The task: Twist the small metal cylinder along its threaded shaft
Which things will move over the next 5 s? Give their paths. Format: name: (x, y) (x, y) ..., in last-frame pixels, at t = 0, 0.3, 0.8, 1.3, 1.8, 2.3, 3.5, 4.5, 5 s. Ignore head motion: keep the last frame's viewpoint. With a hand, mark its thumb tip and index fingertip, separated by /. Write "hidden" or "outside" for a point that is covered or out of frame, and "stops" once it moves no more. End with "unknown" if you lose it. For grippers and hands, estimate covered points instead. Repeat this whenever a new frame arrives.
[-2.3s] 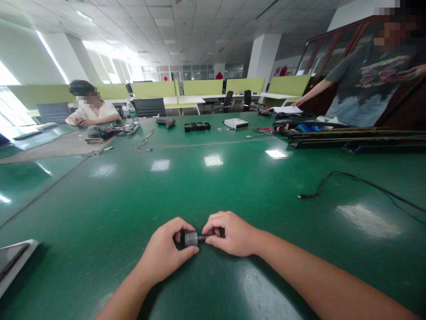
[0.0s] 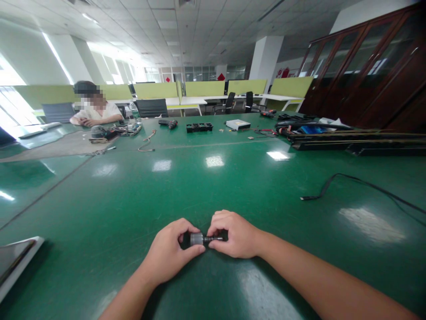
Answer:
small black coil spring: (212, 239) (212, 239) (214, 239) (222, 237) (228, 234) (210, 238) stops
right hand: (211, 245)/(211, 241) (212, 245)/(213, 242) (216, 245)/(215, 241) (222, 242)/(221, 239) (228, 239)/(227, 237) (216, 246)/(203, 232) (211, 248)/(207, 240) stops

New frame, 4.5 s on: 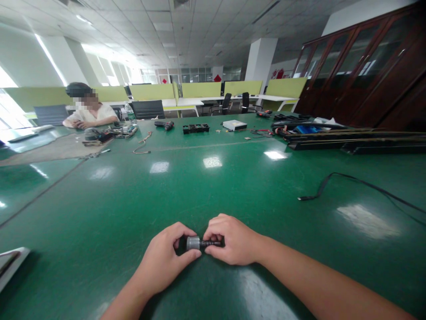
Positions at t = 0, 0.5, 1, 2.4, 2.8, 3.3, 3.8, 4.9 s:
small black coil spring: (208, 244) (207, 244) (206, 243) (225, 241) (205, 244) stops
right hand: (207, 252)/(207, 247) (207, 254)/(205, 247) (206, 254)/(205, 247) (225, 248)/(226, 245) (212, 255)/(201, 241) (211, 250)/(201, 241) (207, 254)/(201, 246) (208, 256)/(205, 247)

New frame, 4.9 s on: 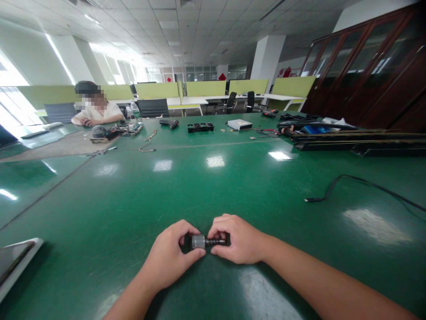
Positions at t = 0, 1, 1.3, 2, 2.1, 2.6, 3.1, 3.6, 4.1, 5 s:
small black coil spring: (214, 242) (216, 242) (218, 241) (231, 236) (234, 234) (225, 238) (212, 241) stops
right hand: (214, 252)/(211, 244) (216, 250)/(217, 244) (217, 248)/(218, 244) (231, 243)/(231, 239) (232, 240)/(232, 238) (223, 246)/(223, 243) (216, 247)/(212, 243) (213, 254)/(209, 244) (212, 249)/(208, 243) (213, 250)/(211, 244)

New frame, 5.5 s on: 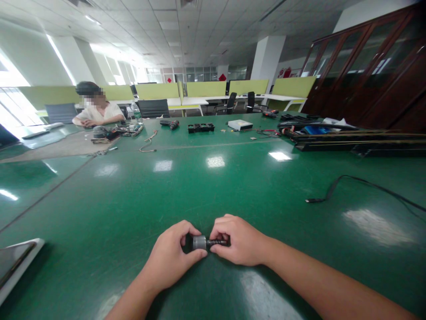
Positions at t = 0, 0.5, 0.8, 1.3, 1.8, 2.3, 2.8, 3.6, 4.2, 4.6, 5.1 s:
small black coil spring: (215, 243) (216, 242) (217, 242) (220, 242) (223, 243) (233, 236) (230, 237) (212, 240) (213, 244) stops
right hand: (214, 249)/(213, 245) (216, 249)/(215, 245) (217, 249)/(217, 245) (219, 249)/(220, 246) (221, 248)/(222, 245) (231, 242)/(232, 241) (226, 245)/(227, 242) (216, 246)/(211, 240) (215, 257)/(209, 245) (211, 252)/(207, 246) (212, 252)/(212, 248)

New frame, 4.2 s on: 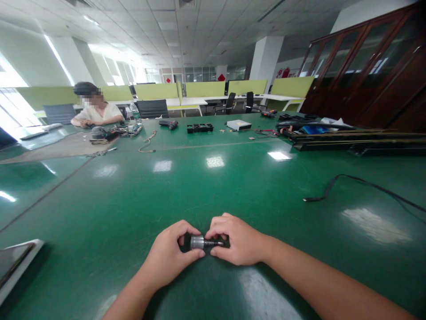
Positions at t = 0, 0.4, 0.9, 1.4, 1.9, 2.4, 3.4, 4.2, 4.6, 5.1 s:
small black coil spring: (211, 243) (212, 242) (213, 243) (213, 243) (214, 243) (216, 243) (230, 237) (211, 241) stops
left hand: (200, 253)/(199, 240) (201, 253)/(198, 240) (202, 253)/(199, 240) (202, 254)/(199, 240) (201, 254)/(199, 240) (201, 254)/(199, 240) (201, 252)/(198, 239) (202, 243)/(199, 240) (201, 248)/(199, 240) (200, 253)/(200, 241)
right hand: (213, 255)/(207, 244) (209, 251)/(205, 245) (210, 251)/(210, 247) (213, 250)/(214, 247) (215, 251)/(215, 245) (219, 250)/(218, 245) (230, 246)/(228, 243) (217, 248)/(211, 242) (217, 250)/(211, 243) (214, 252)/(211, 246)

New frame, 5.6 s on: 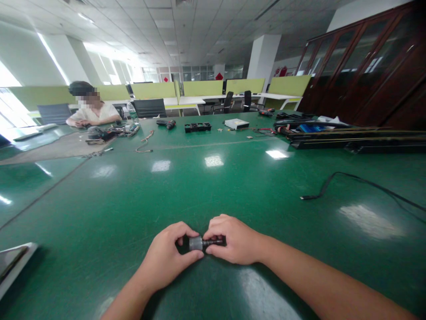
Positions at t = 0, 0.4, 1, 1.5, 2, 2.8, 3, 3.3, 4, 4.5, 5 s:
small black coil spring: (210, 243) (211, 243) (211, 244) (212, 244) (212, 244) (218, 236) (219, 235) (227, 228) (207, 238) stops
left hand: (199, 253)/(197, 242) (199, 251)/(200, 240) (199, 253)/(199, 241) (200, 253)/(199, 241) (199, 253)/(199, 240) (196, 246)/(194, 238) (195, 245)/(194, 237) (196, 245)/(193, 238) (195, 247)/(195, 237) (198, 246)/(195, 238) (199, 250)/(197, 239)
right hand: (209, 252)/(205, 246) (209, 251)/(206, 247) (212, 251)/(210, 248) (211, 251)/(212, 247) (214, 250)/(215, 247) (217, 243)/(217, 241) (219, 239)/(219, 237) (226, 232)/(226, 232) (215, 244)/(204, 234) (208, 243)/(204, 240) (208, 248)/(202, 241)

